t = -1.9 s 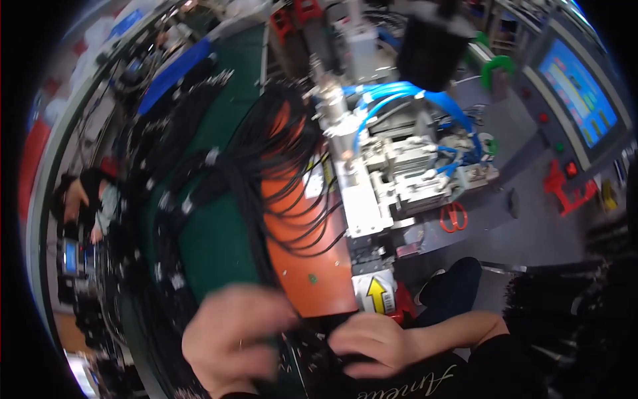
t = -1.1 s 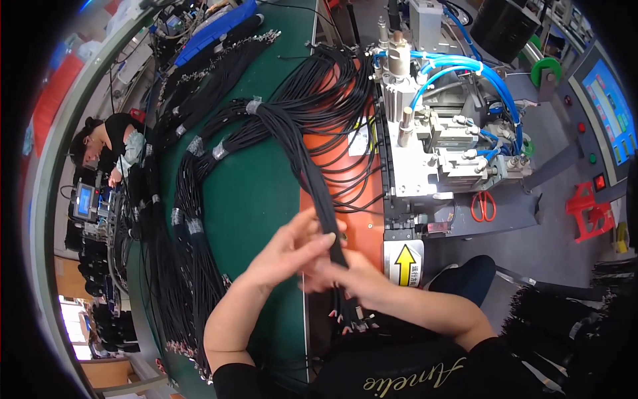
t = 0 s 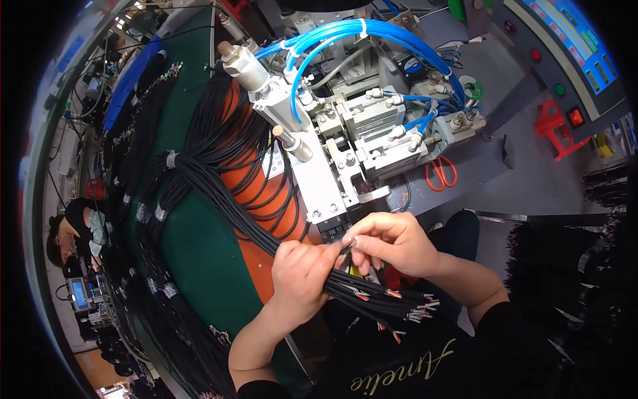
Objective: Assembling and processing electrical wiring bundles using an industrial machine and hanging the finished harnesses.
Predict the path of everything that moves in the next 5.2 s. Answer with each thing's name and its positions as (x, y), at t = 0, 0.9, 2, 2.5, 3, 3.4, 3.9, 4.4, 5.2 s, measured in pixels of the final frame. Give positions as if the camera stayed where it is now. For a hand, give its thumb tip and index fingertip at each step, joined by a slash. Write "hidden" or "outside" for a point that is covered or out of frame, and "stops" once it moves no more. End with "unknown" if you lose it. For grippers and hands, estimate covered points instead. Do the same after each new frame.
left hand: (342, 264)/(340, 245) (349, 242)/(343, 240) (341, 255)/(349, 237) (338, 260)/(348, 230) (337, 261)/(349, 231) (344, 259)/(356, 231) (329, 260)/(337, 232) (337, 265)/(339, 249) (338, 287)/(339, 254)
right hand: (358, 241)/(342, 239) (351, 239)/(343, 222) (367, 232)/(371, 230) (365, 232)/(370, 230) (366, 231)/(372, 232) (369, 233)/(370, 228) (365, 229)/(363, 225) (364, 262)/(354, 252) (357, 261)/(349, 251)

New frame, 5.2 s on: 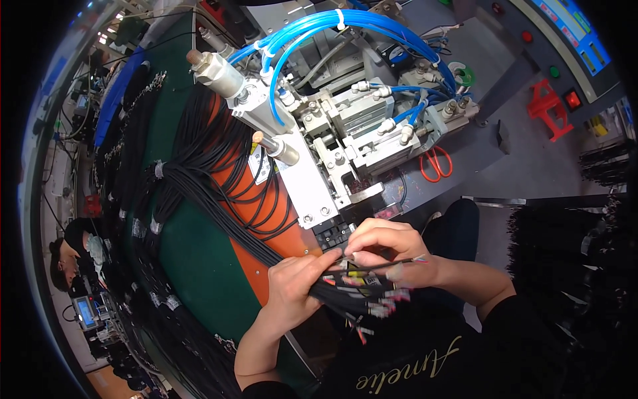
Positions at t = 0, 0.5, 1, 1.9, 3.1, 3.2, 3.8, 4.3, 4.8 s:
left hand: (338, 289)/(336, 255) (340, 281)/(341, 249) (351, 268)/(345, 239) (348, 258)/(345, 239) (346, 279)/(336, 259) (347, 278)/(338, 260) (343, 267)/(350, 234) (343, 259)/(352, 231) (330, 262)/(340, 235)
right hand: (355, 262)/(346, 253) (352, 243)/(346, 237) (364, 232)/(355, 231) (353, 250)/(346, 233) (353, 242)/(342, 235) (352, 243)/(344, 237) (364, 231)/(369, 229) (366, 237)/(367, 230) (361, 229)/(361, 221)

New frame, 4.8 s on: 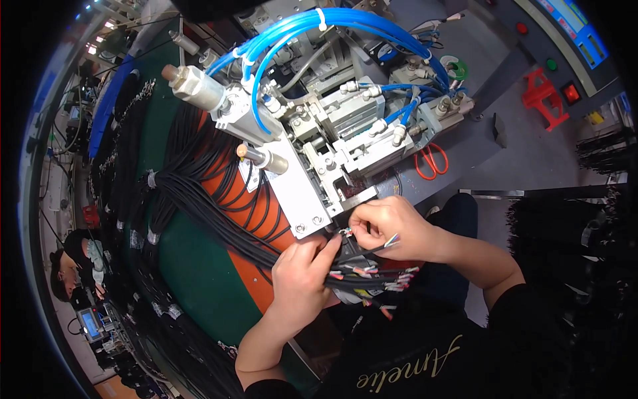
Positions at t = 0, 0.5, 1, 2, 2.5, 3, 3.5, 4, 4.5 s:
left hand: (326, 267)/(335, 240) (332, 262)/(332, 247) (341, 255)/(336, 250) (341, 258)/(333, 257) (343, 260)/(336, 264) (339, 266)/(339, 245) (336, 272)/(345, 236) (336, 266)/(345, 235) (339, 260)/(346, 232)
right hand: (356, 232)/(355, 224) (348, 248)/(339, 238) (349, 239)/(343, 239) (353, 243)/(335, 239) (351, 244)/(347, 239) (353, 236)/(363, 232) stops

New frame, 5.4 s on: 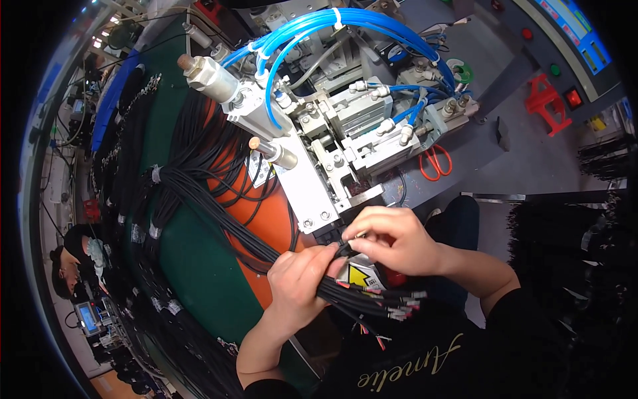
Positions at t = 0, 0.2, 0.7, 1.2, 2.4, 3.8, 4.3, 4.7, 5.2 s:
left hand: (333, 260)/(332, 249) (340, 255)/(337, 246) (351, 257)/(347, 247) (352, 255)/(346, 247) (343, 268)/(350, 233) (321, 259)/(319, 245) (330, 267)/(324, 251) (336, 263)/(331, 247) (353, 256)/(355, 235)
right hand: (357, 253)/(342, 240) (357, 245)/(341, 234) (357, 249)/(346, 239) (361, 242)/(345, 235) (362, 234)/(370, 232) (368, 234)/(366, 227) (340, 262)/(329, 251) (346, 252)/(338, 241) (356, 233)/(348, 234)

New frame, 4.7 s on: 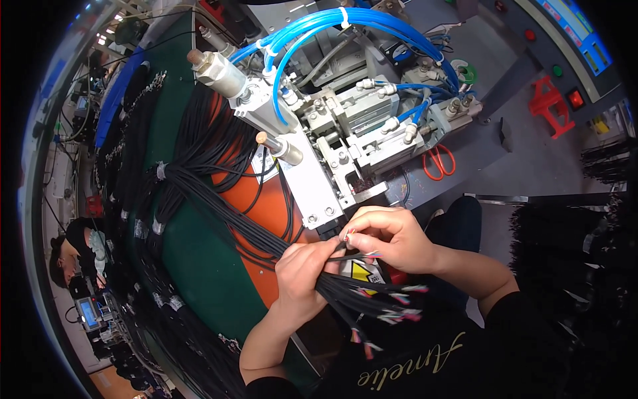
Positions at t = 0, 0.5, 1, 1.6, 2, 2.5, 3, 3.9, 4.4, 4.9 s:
left hand: (339, 260)/(335, 243) (356, 253)/(359, 232) (354, 253)/(356, 232) (353, 243)/(348, 240) (355, 247)/(347, 241) (346, 250)/(348, 235) (341, 260)/(351, 230) (322, 256)/(320, 237) (348, 262)/(343, 241) (353, 252)/(349, 237)
right hand: (350, 249)/(341, 238) (360, 230)/(352, 231) (362, 234)/(355, 228) (366, 231)/(351, 220) (364, 235)/(349, 230) (366, 232)/(372, 228) (366, 229)/(369, 226) (364, 246)/(362, 239) (361, 255)/(350, 244) (368, 236)/(354, 233)

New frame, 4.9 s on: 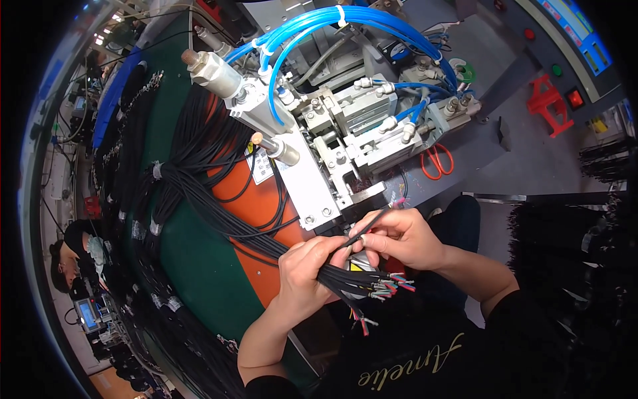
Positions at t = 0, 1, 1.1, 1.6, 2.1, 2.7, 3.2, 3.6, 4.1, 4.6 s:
left hand: (350, 253)/(347, 237) (349, 261)/(351, 241) (348, 260)/(350, 240) (347, 249)/(340, 247) (350, 250)/(343, 249) (349, 249)/(346, 247) (353, 259)/(347, 251) (337, 264)/(346, 236) (344, 262)/(353, 231) (344, 258)/(352, 227)
right hand: (366, 236)/(352, 234) (358, 237)/(352, 235) (360, 234)/(354, 232) (351, 252)/(341, 236) (359, 239)/(343, 237) (359, 241)/(345, 238) (359, 241)/(348, 238) (367, 231)/(372, 227) (364, 234)/(364, 227) (363, 231)/(365, 224)

